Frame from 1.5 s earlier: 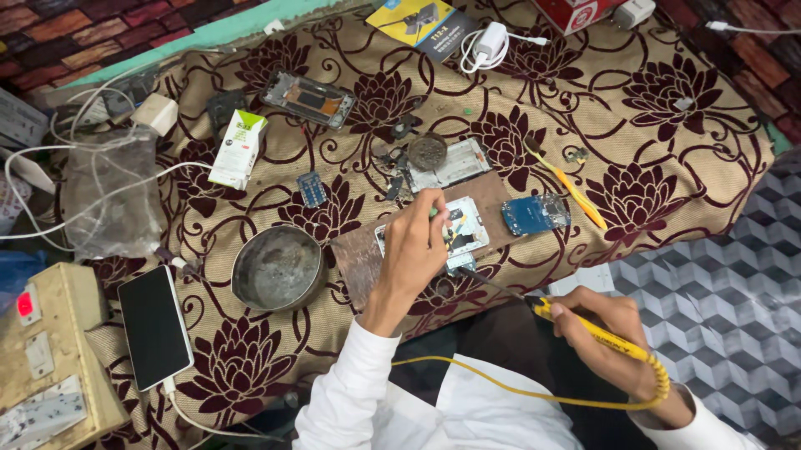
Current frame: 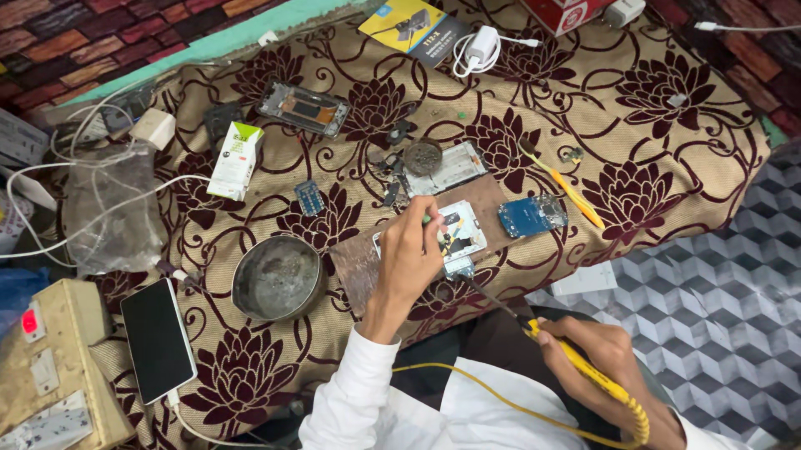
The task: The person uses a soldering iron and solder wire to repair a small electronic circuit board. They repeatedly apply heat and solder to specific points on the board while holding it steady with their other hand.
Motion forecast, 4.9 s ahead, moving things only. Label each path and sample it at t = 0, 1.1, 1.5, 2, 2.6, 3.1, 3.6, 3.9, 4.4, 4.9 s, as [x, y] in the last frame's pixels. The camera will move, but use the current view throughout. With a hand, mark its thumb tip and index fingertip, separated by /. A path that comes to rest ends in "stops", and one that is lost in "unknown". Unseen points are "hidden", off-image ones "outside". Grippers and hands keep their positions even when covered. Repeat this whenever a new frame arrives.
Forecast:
yellow soldering iron: [553, 344] [533, 360] [536, 358] [581, 314] [484, 176] [478, 174] [537, 200] [630, 237] [578, 304] [571, 307]
right hand: [544, 341]/[543, 334] [527, 357]/[525, 340] [529, 356]/[527, 338] [566, 302]/[567, 292] [471, 175]/[476, 169] [462, 171]/[469, 163] [538, 194]/[530, 196] [640, 226]/[630, 228] [571, 298]/[562, 296] [562, 299]/[553, 299]

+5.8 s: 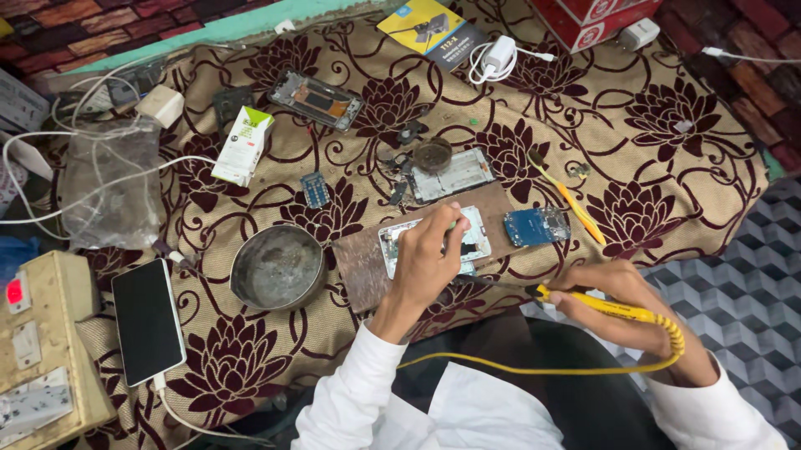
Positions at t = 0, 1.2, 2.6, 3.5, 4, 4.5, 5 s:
yellow soldering iron: [568, 299] [566, 318] [558, 338] [571, 318] [572, 306] [564, 281] [575, 296]
right hand: [556, 302]/[558, 296] [557, 310]/[560, 313] [550, 336]/[550, 327] [564, 318]/[562, 306] [568, 300]/[565, 308] [560, 271]/[560, 292] [575, 289]/[567, 289]

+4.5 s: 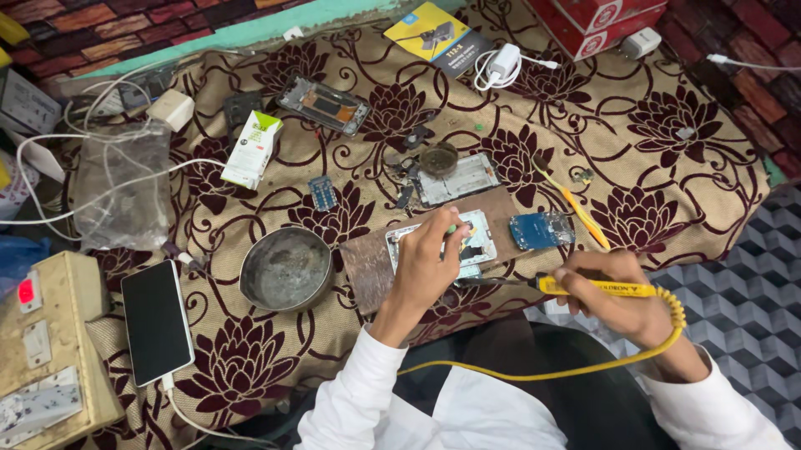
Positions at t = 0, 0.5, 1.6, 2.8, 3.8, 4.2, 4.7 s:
yellow soldering iron: [568, 286] [580, 301] [551, 355] [558, 326] [552, 356] [523, 372] [535, 372]
right hand: [564, 276]/[564, 297] [580, 294]/[571, 293] [542, 360]/[538, 338] [553, 328]/[547, 315] [543, 354]/[545, 347] [516, 368]/[520, 358] [528, 369]/[532, 363]

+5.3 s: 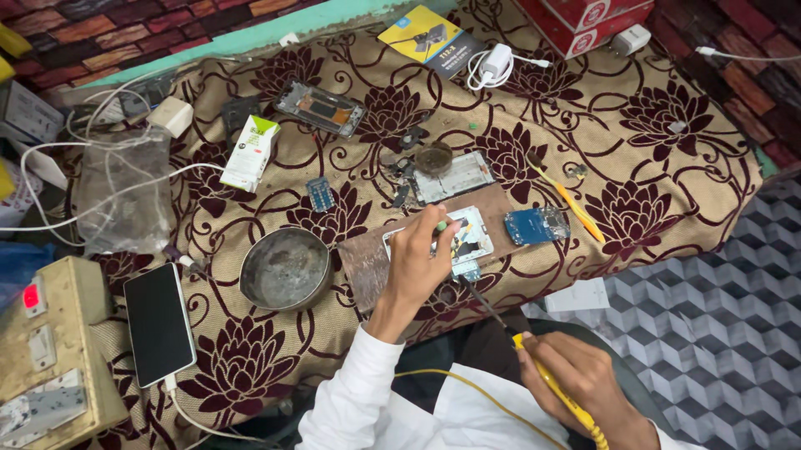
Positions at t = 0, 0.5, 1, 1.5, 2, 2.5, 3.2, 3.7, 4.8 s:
yellow soldering iron: [532, 359] [535, 350] [530, 361] [528, 346] [542, 360] [527, 372] [503, 380] [504, 382] [543, 350]
right hand: [525, 357]/[525, 344] [527, 352]/[526, 337] [524, 359]/[524, 342] [519, 342]/[520, 335] [536, 354]/[539, 351] [523, 366]/[526, 358] [499, 372]/[499, 358] [499, 374]/[502, 357] [537, 343]/[537, 344]

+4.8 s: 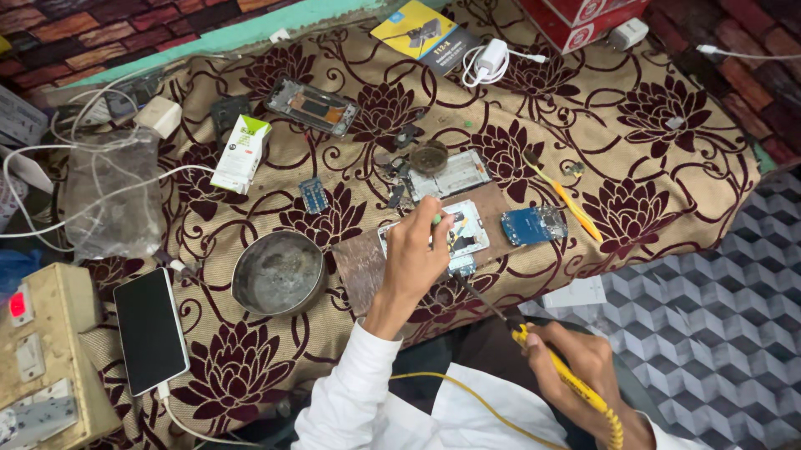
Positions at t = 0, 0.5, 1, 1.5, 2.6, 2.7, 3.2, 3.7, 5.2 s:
yellow soldering iron: [539, 349] [580, 297] [573, 249] [568, 245] [576, 264] [575, 264] [581, 275] [580, 279] [587, 282]
green-handled precision screwdriver: [434, 225] [435, 225] [433, 222] [431, 221] [430, 224] [429, 224] [427, 223] [426, 225] [414, 221]
left hand: [449, 218]/[437, 211] [451, 218]/[439, 210] [448, 217]/[438, 209] [447, 216]/[435, 205] [445, 218]/[433, 209] [444, 217]/[435, 209] [444, 215]/[434, 209] [443, 215]/[432, 211] [430, 213]/[419, 210]
right hand: [534, 342]/[534, 343] [578, 286]/[574, 295] [571, 245]/[566, 258] [560, 245]/[562, 259] [576, 259]/[573, 267] [574, 259]/[571, 269] [579, 270]/[574, 277] [577, 273]/[575, 283] [583, 275]/[582, 284]

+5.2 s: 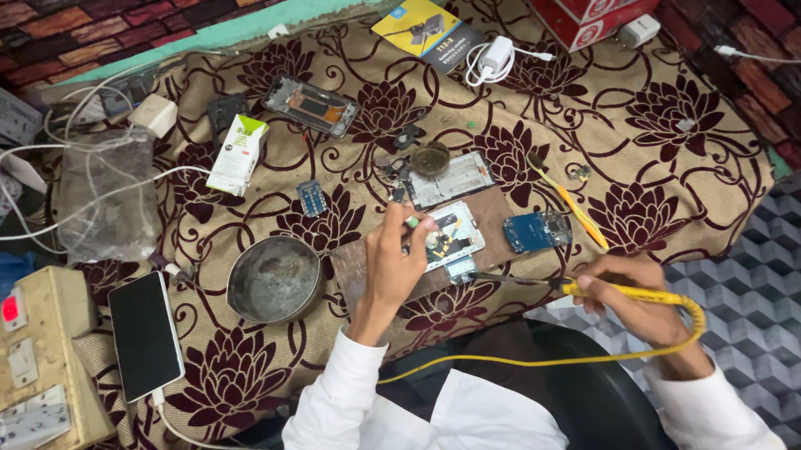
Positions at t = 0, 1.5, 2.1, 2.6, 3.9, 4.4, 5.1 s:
yellow soldering iron: [588, 290] [579, 321] [539, 202] [487, 169] [581, 312] [581, 318] [575, 324]
left hand: [427, 218]/[416, 215] [437, 228]/[426, 224] stops
right hand: [584, 283]/[583, 291] [570, 316]/[567, 313] [531, 198]/[527, 195] [474, 166]/[480, 164] [575, 306]/[570, 302] [575, 312]/[572, 304] [566, 319]/[564, 313]

